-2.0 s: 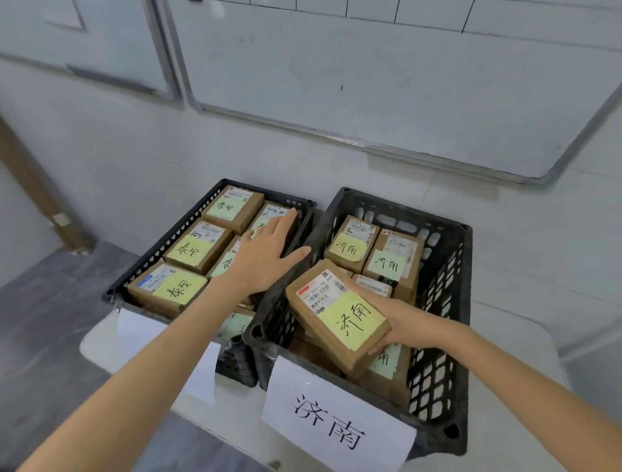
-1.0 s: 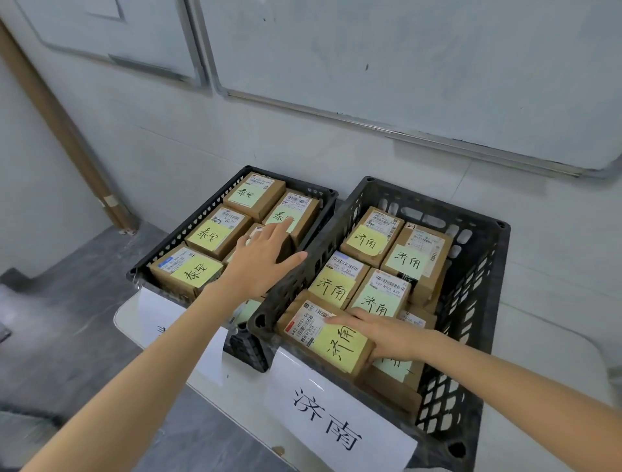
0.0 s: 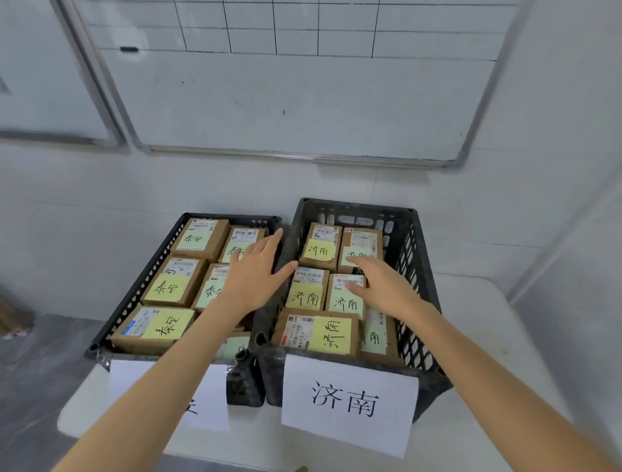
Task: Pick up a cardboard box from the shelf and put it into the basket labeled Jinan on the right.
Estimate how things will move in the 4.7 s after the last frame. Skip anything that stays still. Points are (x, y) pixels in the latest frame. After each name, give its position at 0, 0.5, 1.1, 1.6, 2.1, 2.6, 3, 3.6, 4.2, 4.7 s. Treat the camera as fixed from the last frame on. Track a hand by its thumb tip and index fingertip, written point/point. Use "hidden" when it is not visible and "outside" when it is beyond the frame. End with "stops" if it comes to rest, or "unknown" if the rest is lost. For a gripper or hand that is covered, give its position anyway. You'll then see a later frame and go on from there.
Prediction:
left hand: (294, 258)/(278, 225) (197, 321)/(165, 275) unknown
right hand: (346, 283)/(346, 254) (235, 311)/(249, 244) unknown

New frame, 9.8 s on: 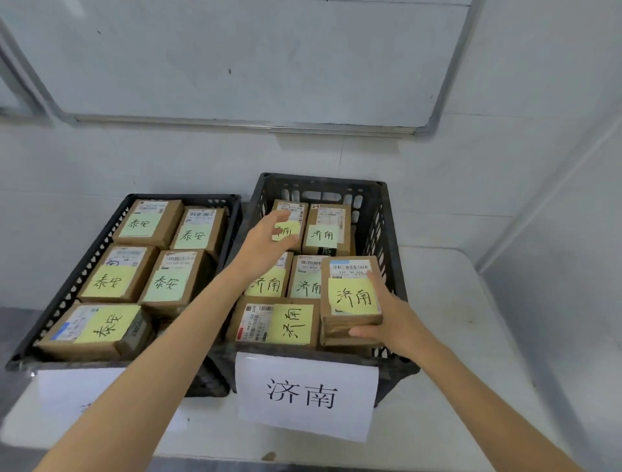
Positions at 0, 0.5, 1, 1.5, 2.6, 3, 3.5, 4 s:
cardboard box with yellow note and blue-marked label: (351, 295) (355, 303) (349, 310) (352, 318) stops
left hand: (296, 234)/(290, 210) (302, 237)/(300, 215) (301, 241)/(301, 222) (307, 248)/(307, 231) (325, 295)/(327, 265) (323, 304)/(326, 263) (326, 308)/(331, 284) (309, 323)/(322, 307)
right hand: (348, 329)/(367, 265) (352, 338)/(375, 274) (348, 347)/(360, 286) (352, 347)/(359, 287) (358, 348)/(345, 299) (355, 346)/(343, 298) (353, 347)/(342, 300) (357, 347)/(332, 297)

